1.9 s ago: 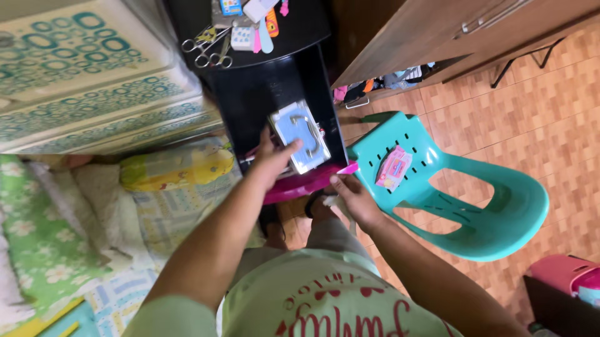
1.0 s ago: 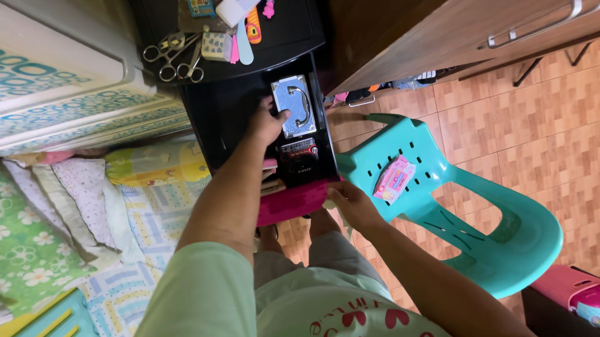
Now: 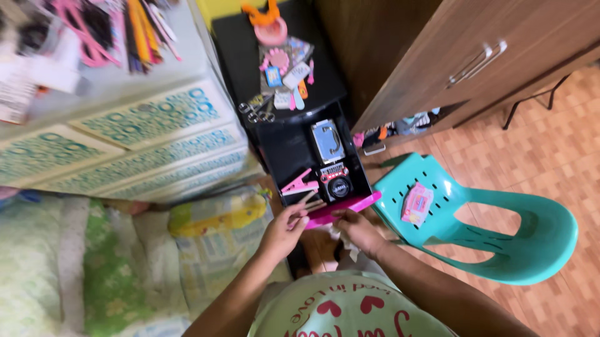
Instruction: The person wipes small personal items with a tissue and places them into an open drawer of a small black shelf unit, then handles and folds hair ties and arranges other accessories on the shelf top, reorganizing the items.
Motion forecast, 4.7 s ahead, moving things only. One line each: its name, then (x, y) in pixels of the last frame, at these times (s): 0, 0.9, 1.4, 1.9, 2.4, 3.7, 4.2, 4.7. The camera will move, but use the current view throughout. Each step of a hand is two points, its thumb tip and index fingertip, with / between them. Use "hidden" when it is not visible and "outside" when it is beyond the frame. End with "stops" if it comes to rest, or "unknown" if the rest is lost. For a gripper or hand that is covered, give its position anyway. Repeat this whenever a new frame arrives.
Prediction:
round pink container: (271, 31) (271, 31) (271, 31) (263, 27) (262, 23) (410, 200) (427, 210) (414, 212)
white tissue: (347, 242) (341, 182) (339, 140) (308, 119) (321, 134) (452, 184) (445, 188) (426, 186)
left hand: (306, 219)/(303, 205) (309, 168)/(304, 158) (318, 131)/(308, 123) (280, 43)/(234, 15) (275, 31)/(225, 7) (391, 186)/(405, 181) (417, 188)/(435, 180) (403, 192)/(422, 183)
right hand: (336, 222)/(332, 215) (348, 174)/(343, 179) (349, 133)/(343, 135) (318, 112)/(314, 114) (328, 128)/(325, 128) (464, 182)/(454, 174) (431, 234)/(453, 187) (418, 234)/(434, 186)

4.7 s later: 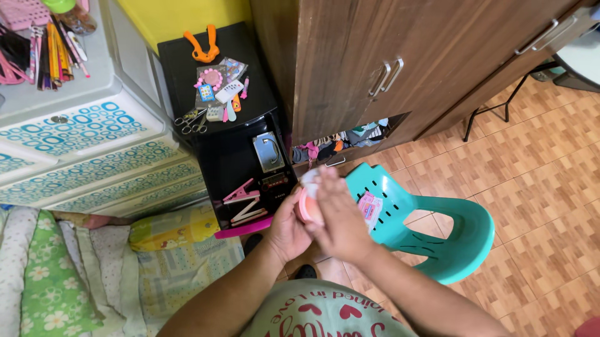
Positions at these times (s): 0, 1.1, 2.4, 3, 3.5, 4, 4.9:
round pink container: (308, 207) (304, 204) (261, 193) (205, 180) (204, 188) (220, 190) (219, 193)
white tissue: (311, 182) (344, 187) (261, 203) (190, 185) (222, 165) (238, 230) (212, 219)
left hand: (298, 189)/(320, 182) (286, 187)/(297, 186) (238, 177)/(269, 176) (188, 161)/(222, 159) (193, 180)/(212, 166) (236, 207)/(215, 172) (209, 190)/(210, 184)
right hand: (306, 226)/(317, 181) (349, 194)/(340, 182) (261, 246)/(260, 198) (193, 217)/(186, 174) (222, 171)/(219, 166) (238, 212)/(226, 207) (225, 230)/(213, 220)

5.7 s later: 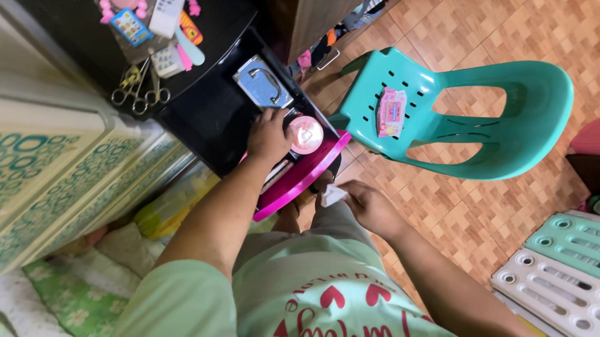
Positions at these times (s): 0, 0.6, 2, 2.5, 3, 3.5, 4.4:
round pink container: (304, 135) (306, 143) (302, 143) (299, 147) (300, 147) (299, 146) hidden
white tissue: (333, 195) (316, 172) hidden hidden hidden hidden (275, 164)
left hand: (292, 129)/(287, 111) (301, 148)/(304, 118) (272, 120)/(254, 73) (278, 118)/(257, 75) (292, 119)/(296, 116) (282, 117)/(295, 108) (227, 103)/(216, 94)
right hand: (344, 197)/(336, 190) (325, 172)/(323, 163) (308, 166)/(308, 148) (310, 168)/(310, 146) (306, 173)/(308, 150) (306, 176)/(306, 147) (263, 145)/(263, 139)

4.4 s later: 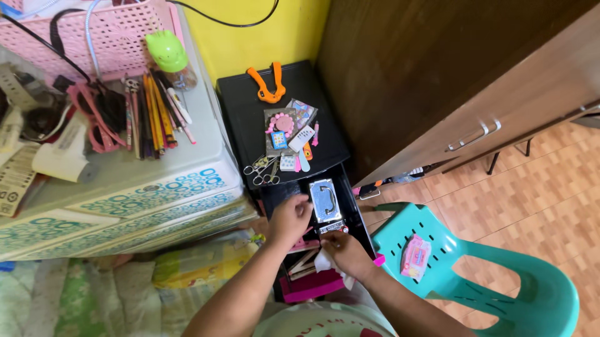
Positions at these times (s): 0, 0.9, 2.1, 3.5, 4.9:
white tissue: (325, 261) (378, 249) (349, 229) (363, 293) (361, 290)
light blue comb: (303, 161) (297, 132) (317, 210) (343, 236) hidden
left hand: (312, 205)/(307, 197) (297, 149)/(294, 144) (315, 239)/(315, 240) (319, 241)/(324, 236) (339, 218)/(342, 210)
right hand: (323, 242)/(323, 238) (374, 231)/(369, 230) (356, 221)/(350, 218) (377, 306)/(370, 286) (358, 278)/(352, 272)

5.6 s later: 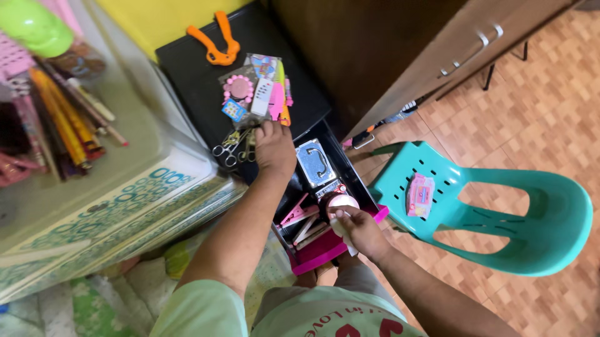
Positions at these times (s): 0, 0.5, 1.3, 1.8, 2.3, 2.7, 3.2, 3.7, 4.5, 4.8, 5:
white tissue: (343, 232) (348, 239) (359, 185) (364, 242) (377, 252) (406, 213) (404, 255) (398, 252) hidden hidden hidden
pink comb: (277, 101) (287, 100) (324, 172) (350, 242) (366, 224) (380, 218) (377, 258) (363, 231) hidden hidden hidden
left hand: (285, 140)/(280, 128) (279, 131)/(279, 125) (311, 200)/(319, 202) (346, 242)/(343, 234) (353, 206)/(366, 203) (365, 205)/(376, 204) (355, 233)/(365, 229) (352, 218)/(343, 212) (335, 176)/(333, 167) (328, 179)/(332, 166) (331, 186)/(333, 169)
right hand: (339, 213)/(330, 214) (343, 220)/(335, 221) (370, 192)/(363, 182) (363, 226)/(370, 224) (380, 236)/(374, 234) (415, 237)/(410, 234) (413, 252)/(402, 251) (395, 250)/(399, 247) (382, 255)/(381, 250) (377, 245)/(376, 242) (363, 233)/(363, 232)

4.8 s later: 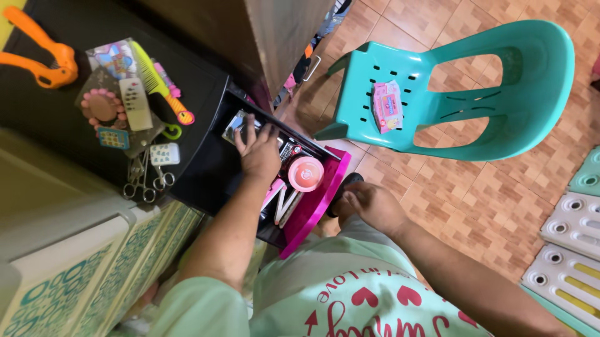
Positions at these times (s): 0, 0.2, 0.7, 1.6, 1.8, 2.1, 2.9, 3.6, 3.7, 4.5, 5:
white tissue: hidden hidden hidden (304, 183) (309, 183) (310, 182) (273, 156) (303, 148) (302, 158) (327, 152) (469, 157)
yellow-green comb with orange handle: (161, 84) (161, 84) (161, 84) (148, 65) (140, 68) (140, 77) (305, 103) (279, 146) (279, 154) (308, 139) (473, 128)
left hand: (276, 142)/(274, 126) (281, 149)/(276, 128) (279, 145)/(271, 131) (185, 96)/(160, 88) (180, 95)/(151, 93) (163, 99)/(151, 104) (285, 150)/(291, 138) (188, 133)/(185, 113) (182, 123)/(182, 96) (308, 139)/(326, 123) (466, 124)/(485, 106)
right hand: (348, 195)/(347, 190) (328, 191)/(330, 187) (312, 197)/(314, 190) (295, 170)/(291, 169) (302, 171)/(298, 169) (305, 172)/(299, 169) (308, 161)/(280, 147) (307, 144)/(307, 138) (308, 152)/(309, 150) (338, 154)/(338, 145) (476, 168)/(484, 168)

